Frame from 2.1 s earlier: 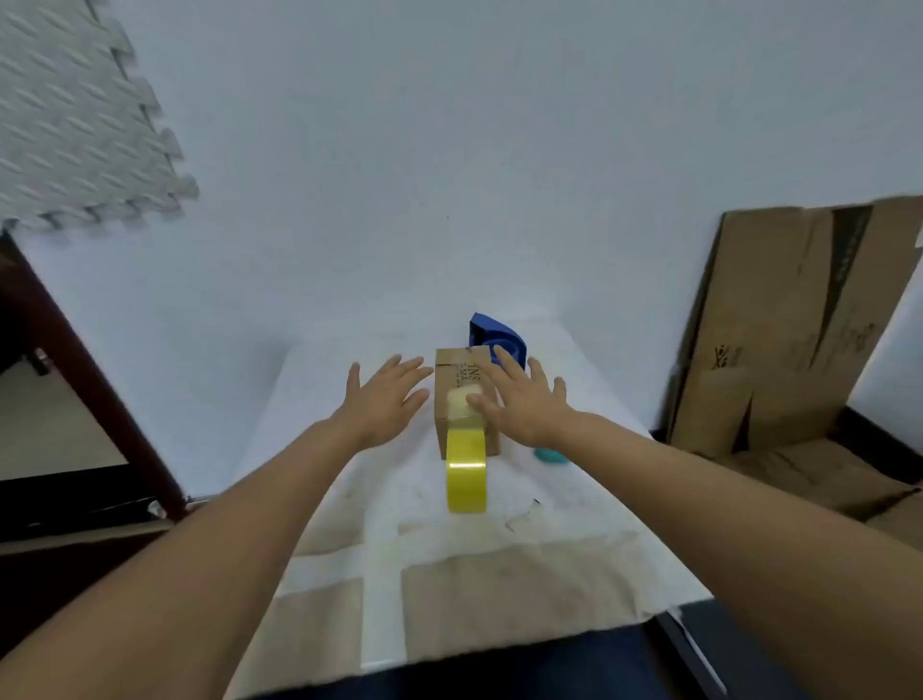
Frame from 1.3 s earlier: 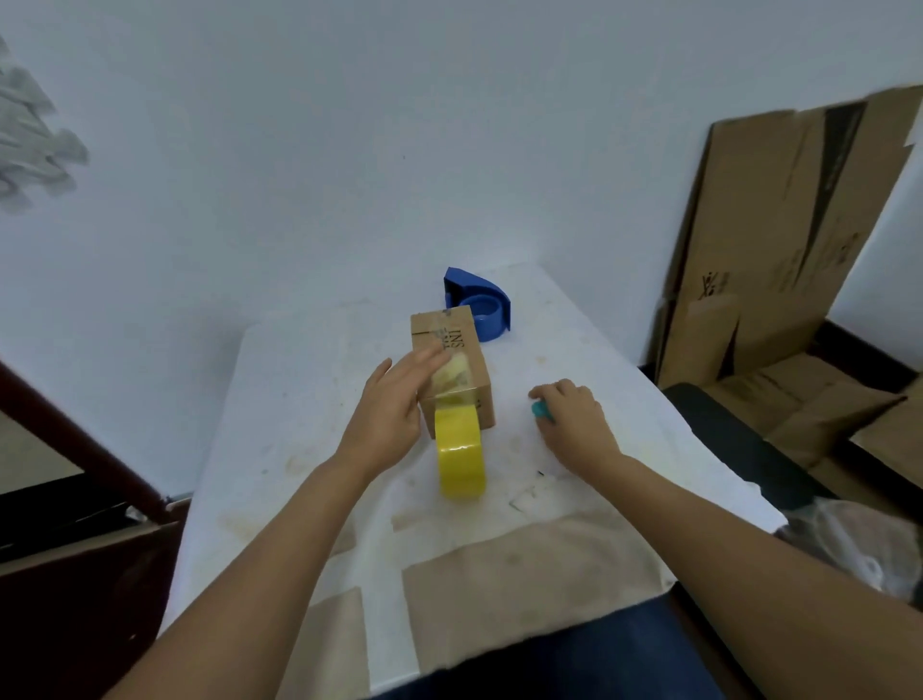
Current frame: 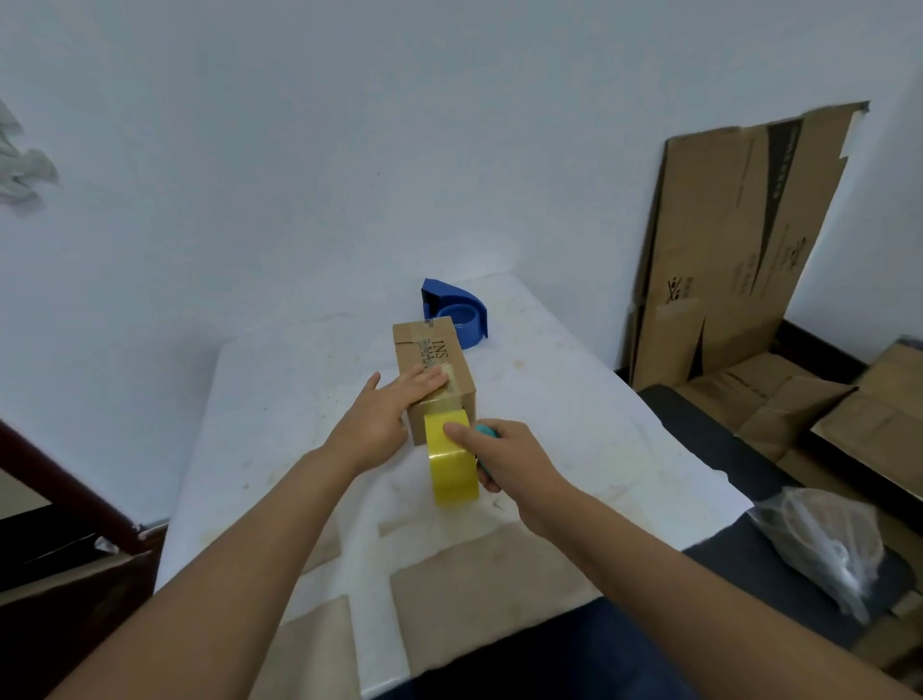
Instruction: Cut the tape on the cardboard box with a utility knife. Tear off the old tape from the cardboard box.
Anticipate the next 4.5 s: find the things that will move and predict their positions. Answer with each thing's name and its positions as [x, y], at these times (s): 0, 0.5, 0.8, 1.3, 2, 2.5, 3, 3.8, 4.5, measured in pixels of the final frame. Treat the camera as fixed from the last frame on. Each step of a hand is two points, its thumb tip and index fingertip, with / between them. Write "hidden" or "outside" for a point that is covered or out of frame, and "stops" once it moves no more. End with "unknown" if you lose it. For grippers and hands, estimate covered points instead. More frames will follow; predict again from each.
yellow tape roll: [451, 458] [459, 475] [459, 480] [459, 475] [460, 459] [460, 459] [460, 459] [451, 464] [449, 467]
small teal utility knife: [485, 437] [487, 437] [486, 440] [486, 458] [489, 391] [491, 382] [473, 367] [432, 370] [442, 353]
left hand: [381, 421]/[441, 367] [409, 392]/[447, 372] [443, 379]/[446, 372] [451, 399]/[449, 379] [447, 411]/[448, 384] [445, 409]/[449, 381] [391, 401]/[402, 407] [447, 409]/[457, 433] [449, 418]/[462, 427]
right hand: [446, 422]/[470, 444] [447, 431]/[477, 453] [448, 438]/[476, 457] [447, 427]/[472, 451] [493, 354]/[471, 376] [486, 384]/[473, 377] [473, 364]/[464, 366] [431, 371]/[431, 370] [432, 408]/[432, 381]

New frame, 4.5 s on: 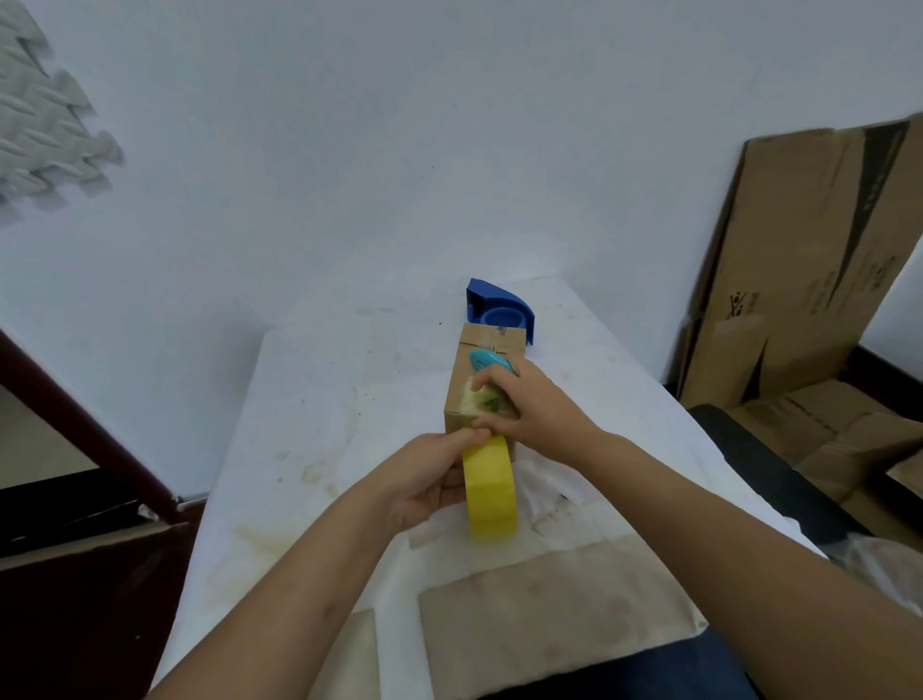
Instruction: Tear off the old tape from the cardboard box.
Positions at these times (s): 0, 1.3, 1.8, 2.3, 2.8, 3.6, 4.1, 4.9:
yellow tape roll: [489, 486] [464, 516] [456, 498] [461, 493] [464, 496] stops
small teal utility knife: [490, 364] [481, 362] [479, 354] [518, 336] [518, 387] [488, 413] [476, 419] [491, 416]
left hand: [492, 433]/[504, 442] [483, 455]/[486, 473] [471, 439]/[484, 454] [474, 437]/[483, 438] stops
right hand: [473, 419]/[474, 390] [471, 411]/[474, 384] [469, 401]/[470, 374] [522, 332]/[502, 319] [512, 381]/[508, 393] [478, 410]/[494, 411] [469, 414]/[481, 410] [491, 417]/[497, 415]

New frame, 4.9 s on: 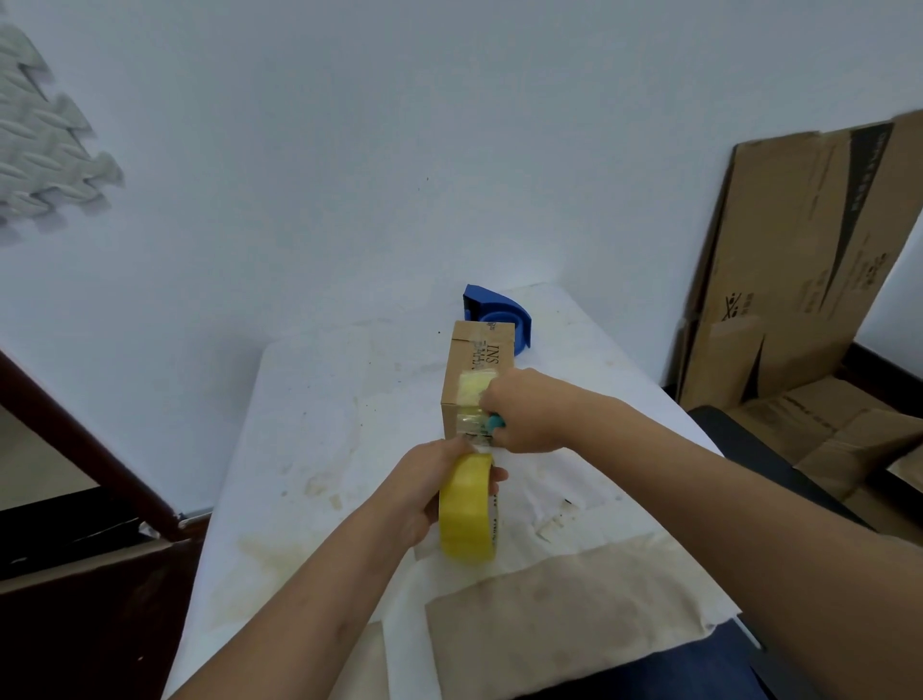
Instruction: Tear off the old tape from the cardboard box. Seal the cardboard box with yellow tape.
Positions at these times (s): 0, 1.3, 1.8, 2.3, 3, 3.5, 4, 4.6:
yellow tape roll: [469, 508] [471, 484] [565, 478] [627, 430] stops
small teal utility knife: [493, 423] [545, 415] [606, 452] hidden hidden [558, 402] [541, 392] [540, 395]
left hand: [478, 447]/[487, 449] [470, 436]/[477, 430] [547, 431]/[552, 427] [553, 421]/[559, 398] [456, 388]/[474, 380] [460, 401]/[491, 378] [501, 390]/[484, 395] [495, 436]/[483, 390]
right hand: [493, 424]/[499, 422] [544, 387]/[532, 397] [557, 430]/[553, 418] [630, 398]/[621, 401] [583, 435]/[574, 421] [525, 391]/[515, 381] [511, 382]/[497, 383] [511, 383]/[494, 383]

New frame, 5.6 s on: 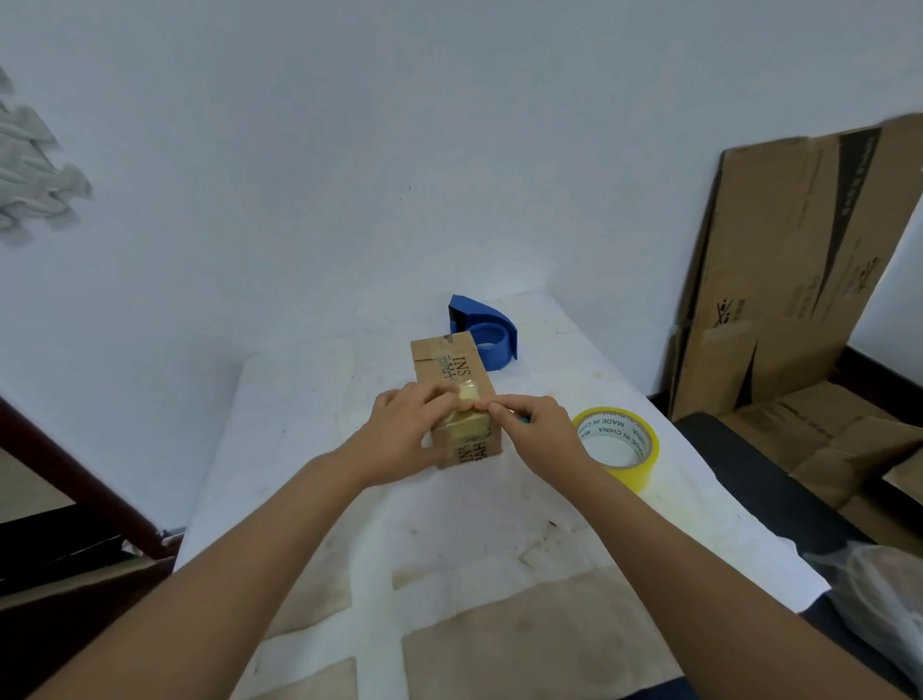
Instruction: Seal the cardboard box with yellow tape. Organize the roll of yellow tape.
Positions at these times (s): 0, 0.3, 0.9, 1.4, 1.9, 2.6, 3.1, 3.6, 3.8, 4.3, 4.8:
yellow tape roll: [614, 447] [614, 447] [610, 449] [613, 447] [560, 502] [557, 507] [566, 516] [563, 509] [559, 508] stops
small teal utility knife: [524, 417] [526, 417] hidden hidden [621, 497] [604, 518] [607, 518] [619, 465] stops
left hand: [452, 443]/[469, 398] [467, 433]/[476, 394] [538, 453]/[561, 407] [569, 456]/[567, 454] [562, 435]/[569, 437] [565, 430]/[576, 433] [578, 437]/[587, 442] [554, 429]/[578, 428] [555, 442]/[589, 406] [542, 437]/[538, 418] [542, 443]/[554, 428]
right hand: [494, 401]/[474, 401] [498, 411]/[480, 402] [611, 438]/[597, 444] [577, 457]/[587, 447] [562, 450]/[556, 429] [549, 467]/[553, 448] [560, 464]/[560, 448] [569, 445]/[564, 441] [580, 440]/[568, 445] [578, 442]/[583, 422] [579, 450]/[568, 439]

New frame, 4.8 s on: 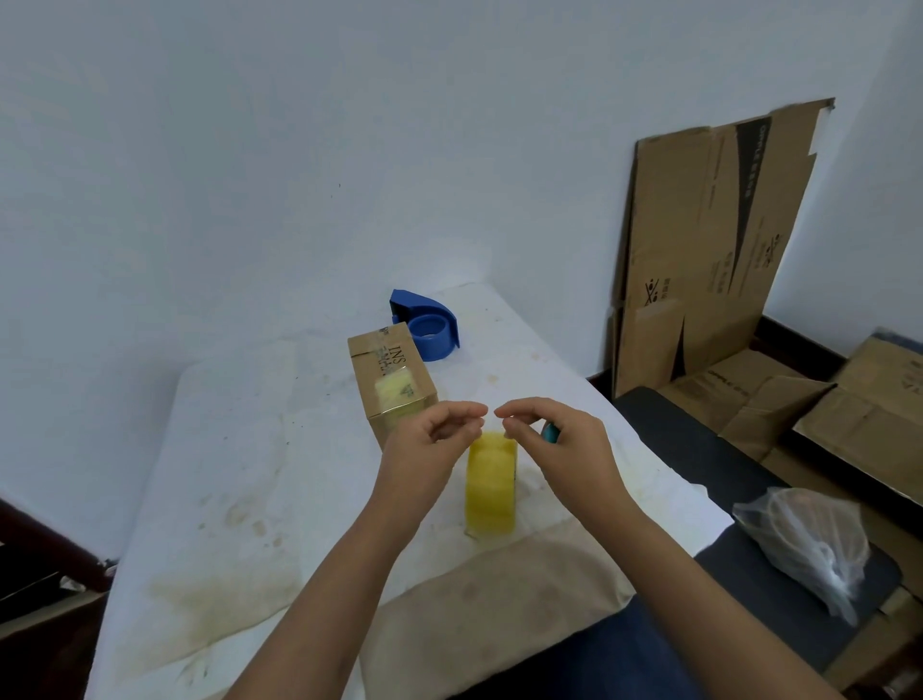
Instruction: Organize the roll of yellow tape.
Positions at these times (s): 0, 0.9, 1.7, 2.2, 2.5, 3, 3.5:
yellow tape roll: [492, 483] [495, 477] [496, 474] [501, 455] [525, 414] [515, 415] [516, 418]
small teal utility knife: [549, 432] [545, 431] [546, 488] [542, 480] [539, 458] [536, 427] [503, 410]
left hand: [475, 420]/[485, 405] [479, 411]/[482, 414] [474, 428]/[470, 430] [483, 433]/[480, 414] [438, 434]/[459, 424] [408, 429]/[430, 423] [375, 426]/[399, 419]
right hand: [508, 422]/[497, 413] [505, 417]/[499, 419] [493, 440]/[493, 435] [494, 423]/[493, 443] [518, 424]/[537, 440] [519, 370]/[514, 399] [518, 396]/[494, 396]

